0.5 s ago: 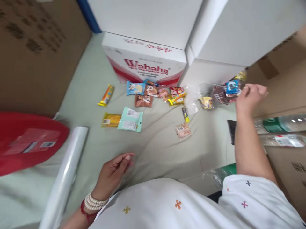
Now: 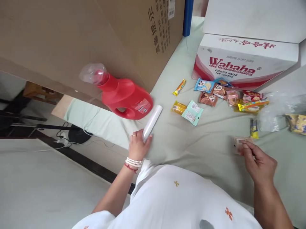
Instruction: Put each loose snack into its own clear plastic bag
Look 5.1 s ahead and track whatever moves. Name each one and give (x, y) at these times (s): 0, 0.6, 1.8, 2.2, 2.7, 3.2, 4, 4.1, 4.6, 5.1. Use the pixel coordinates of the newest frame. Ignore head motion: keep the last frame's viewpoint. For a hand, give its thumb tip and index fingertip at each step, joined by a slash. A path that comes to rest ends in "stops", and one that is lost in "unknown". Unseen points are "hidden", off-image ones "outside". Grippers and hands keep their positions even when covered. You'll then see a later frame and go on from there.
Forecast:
clear plastic wrap sheet: (269, 121) (270, 118) (212, 139) (206, 135) (228, 138) (211, 127) (195, 133) (196, 133) (207, 135) (214, 139)
left hand: (149, 135)/(144, 130) (171, 139)/(170, 134) (206, 137)/(200, 138) (186, 129)/(181, 130) (224, 137)/(217, 138) (203, 122)/(196, 126) (191, 120)/(184, 124) (192, 120)/(185, 124) (200, 126)/(194, 125) (215, 126)/(210, 130)
right hand: (244, 147)/(242, 141) (269, 123)/(272, 122) (226, 142)/(229, 131) (233, 139)/(231, 139) (235, 137)/(230, 138) (249, 127)/(243, 129) (216, 127)/(211, 130) (213, 126)/(209, 129) (220, 128)/(216, 124) (228, 138)/(221, 131)

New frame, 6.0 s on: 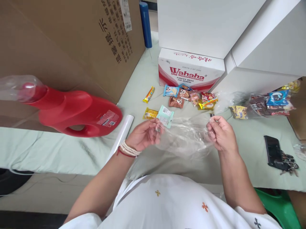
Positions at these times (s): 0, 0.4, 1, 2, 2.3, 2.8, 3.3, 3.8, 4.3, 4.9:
clear plastic wrap sheet: (185, 137) (185, 136) (184, 134) (184, 141) (176, 143) (189, 146) (188, 141) (188, 141) (186, 147) (185, 135)
brown snack packet: (176, 102) (176, 102) (176, 102) (176, 102) (176, 102) (176, 102) (174, 102) (185, 144) (184, 142) (184, 142)
left hand: (159, 123)/(158, 126) (173, 144)/(183, 143) (169, 136)/(168, 144) (163, 144)/(157, 146) (151, 139)/(146, 137) (173, 151)/(174, 137) (172, 155)/(173, 140) (171, 155)/(171, 137) (158, 168)/(171, 159) (156, 136)/(156, 133)
right hand: (208, 118)/(210, 121) (195, 123)/(198, 124) (197, 120)/(199, 121) (190, 144)/(194, 140) (210, 145)/(211, 146) (204, 176)/(196, 165) (177, 108)/(174, 100) (186, 140)/(181, 140) (198, 176)/(193, 171) (200, 139)/(200, 142)

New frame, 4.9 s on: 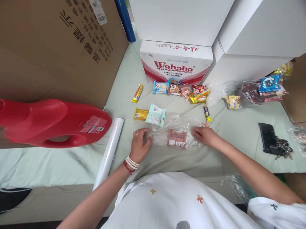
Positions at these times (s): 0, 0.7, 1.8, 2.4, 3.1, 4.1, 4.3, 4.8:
clear plastic wrap sheet: (175, 134) (176, 136) (184, 135) (187, 134) (229, 111) (232, 113) stops
brown snack packet: (177, 139) (177, 138) (180, 135) (185, 134) (229, 111) (232, 113) stops
clear plastic wrap sheet: hidden hidden hidden hidden hidden (185, 144) (181, 145) (169, 146)
left hand: (149, 136)/(148, 133) (168, 142)/(171, 137) (177, 134)/(175, 124) (187, 153)/(194, 137) (151, 148)/(150, 144) (185, 140)/(182, 136) (172, 135)/(169, 137) (168, 130)/(168, 132)
right hand: (194, 134)/(195, 137) (177, 135)/(171, 134) (191, 135)/(192, 127) (191, 140)/(185, 136) (237, 108)/(237, 106) (198, 142)/(194, 141) (199, 139)/(197, 138) (174, 151)/(171, 150)

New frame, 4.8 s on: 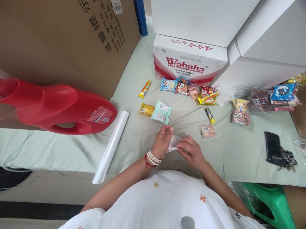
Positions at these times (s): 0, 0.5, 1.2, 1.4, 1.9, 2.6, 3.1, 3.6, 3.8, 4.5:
clear plastic wrap sheet: (174, 144) (166, 144) (177, 141) (173, 131) (184, 136) (172, 144) (182, 142) (174, 147) (175, 140) (182, 138)
left hand: (174, 128)/(172, 130) (156, 125)/(163, 130) (173, 136)/(167, 140) (171, 140)/(162, 142) (164, 137)/(158, 139) (164, 143)/(157, 146) (175, 141)/(171, 140) (172, 134)/(168, 136) (160, 129)/(160, 135) (159, 149)/(159, 152)
right hand: (178, 150)/(175, 148) (172, 151)/(170, 147) (189, 135)/(190, 136) (193, 139)/(194, 136) (205, 138)/(204, 138) (174, 138)/(172, 138) (194, 130)/(194, 131) (172, 142)/(171, 136) (184, 135)/(185, 133) (207, 147)/(205, 146)

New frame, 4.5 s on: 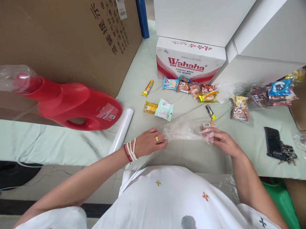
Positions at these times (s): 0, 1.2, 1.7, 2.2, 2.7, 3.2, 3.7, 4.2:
clear plastic wrap sheet: (184, 132) (187, 137) (180, 135) (180, 135) (180, 135) (180, 135) (180, 135) (174, 134)
black and yellow snack stick: (210, 113) (210, 113) (207, 110) hidden hidden hidden (172, 130) (175, 132)
yellow and orange snack stick: (148, 88) (148, 88) (148, 88) (146, 89) (193, 89) (205, 103) (173, 136) (175, 136)
yellow and orange snack stick: (208, 95) (208, 95) (208, 95) (208, 95) (207, 100) (205, 106) (174, 141) (175, 141)
left hand: (163, 143)/(163, 145) (172, 130)/(174, 127) (167, 144)/(170, 133) (165, 147)/(168, 134) (164, 146)/(169, 134) (165, 147)/(167, 133) (148, 163)/(160, 149) (155, 138)/(157, 139)
right hand: (208, 140)/(206, 139) (181, 175)/(172, 175) (207, 113)/(209, 111) (148, 83)/(148, 87) (199, 88)/(192, 81) (206, 108)/(203, 98) (179, 144)/(174, 131) (193, 137)/(192, 139)

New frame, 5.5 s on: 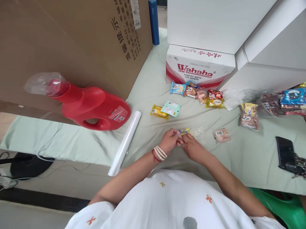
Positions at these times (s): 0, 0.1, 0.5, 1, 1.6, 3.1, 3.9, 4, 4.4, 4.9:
clear plastic wrap sheet: (188, 134) (190, 134) (189, 135) (182, 138) (230, 125) (236, 115) stops
black and yellow snack stick: (184, 131) (186, 130) (185, 129) (184, 133) (229, 123) (239, 112) stops
yellow and orange snack stick: (185, 132) (187, 132) (187, 135) (182, 138) (230, 124) (236, 115) stops
yellow and orange snack stick: hidden hidden (189, 140) (182, 146) (237, 124) (240, 113) stops
clear plastic wrap sheet: hidden hidden hidden hidden hidden (188, 137) (190, 135) (205, 129) (198, 134) (196, 128)
left hand: (180, 133)/(179, 135) (182, 133)/(185, 133) (183, 138)/(187, 134) (182, 137)/(178, 131) (197, 130)/(200, 129) (177, 133)/(174, 133) (169, 132)/(165, 134) (176, 140)/(172, 137) (194, 135)/(189, 136) (180, 126)/(178, 131)
right hand: (183, 146)/(178, 146) (186, 148)/(178, 147) (200, 135)/(199, 136) (182, 137)/(180, 137) (233, 126)/(237, 121) (206, 143)/(201, 143) (215, 127)/(214, 128) (219, 125)/(217, 125) (210, 121)/(210, 122) (210, 119)/(206, 118)

